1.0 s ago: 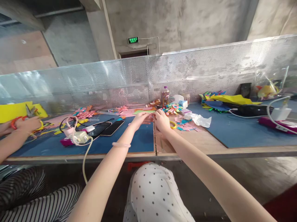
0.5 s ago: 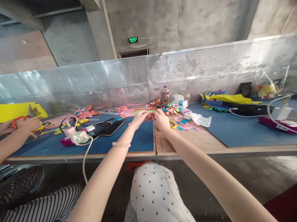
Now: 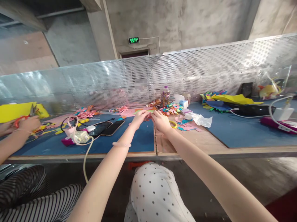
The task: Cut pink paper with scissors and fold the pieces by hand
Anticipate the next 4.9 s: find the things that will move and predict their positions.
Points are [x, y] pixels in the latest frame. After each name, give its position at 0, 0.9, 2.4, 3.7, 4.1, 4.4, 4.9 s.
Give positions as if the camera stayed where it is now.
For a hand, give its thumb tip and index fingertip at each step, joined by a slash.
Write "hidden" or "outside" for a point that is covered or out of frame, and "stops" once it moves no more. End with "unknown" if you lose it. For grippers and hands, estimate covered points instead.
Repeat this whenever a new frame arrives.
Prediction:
small pink paper piece: [150, 115] [148, 115] [152, 116] [153, 116] [153, 117] [154, 118] [154, 121]
left hand: [149, 113]/[151, 114] [148, 112]/[149, 114] [151, 114]/[152, 117] [152, 115]/[153, 117] [152, 116]/[153, 118] [153, 118]/[153, 119] [154, 122]/[154, 122]

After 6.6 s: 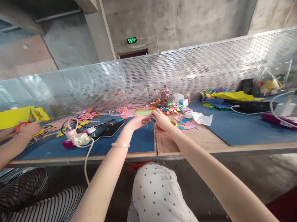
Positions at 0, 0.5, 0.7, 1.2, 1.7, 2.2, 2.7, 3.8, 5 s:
left hand: [151, 117]/[151, 115] [152, 117]/[153, 116] [152, 117]/[153, 116] [153, 118]/[154, 118] [153, 118]/[154, 117] [152, 118]/[153, 117] [153, 119]/[153, 119] [154, 121]/[154, 120] [154, 123]/[154, 123]

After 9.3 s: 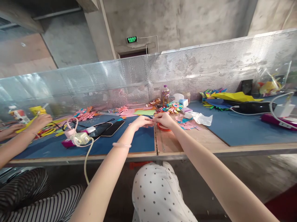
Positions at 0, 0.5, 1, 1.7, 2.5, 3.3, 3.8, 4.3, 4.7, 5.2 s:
small pink paper piece: [154, 120] [154, 119] [153, 119] [153, 117] [152, 117] [149, 115] [153, 117] stops
left hand: [155, 123]/[155, 123] [154, 122]/[153, 123] [154, 121]/[154, 122] [153, 118]/[153, 120] [153, 118]/[153, 118] [150, 116]/[151, 115] [153, 118]/[153, 118] [152, 118]/[153, 118] [152, 116]/[153, 116] [151, 115]/[152, 115]
right hand: [153, 120]/[154, 121] [155, 117]/[153, 120] [154, 119]/[153, 120] [154, 118]/[152, 119] [154, 117]/[152, 118] [151, 115]/[150, 115] [155, 115]/[154, 117] stops

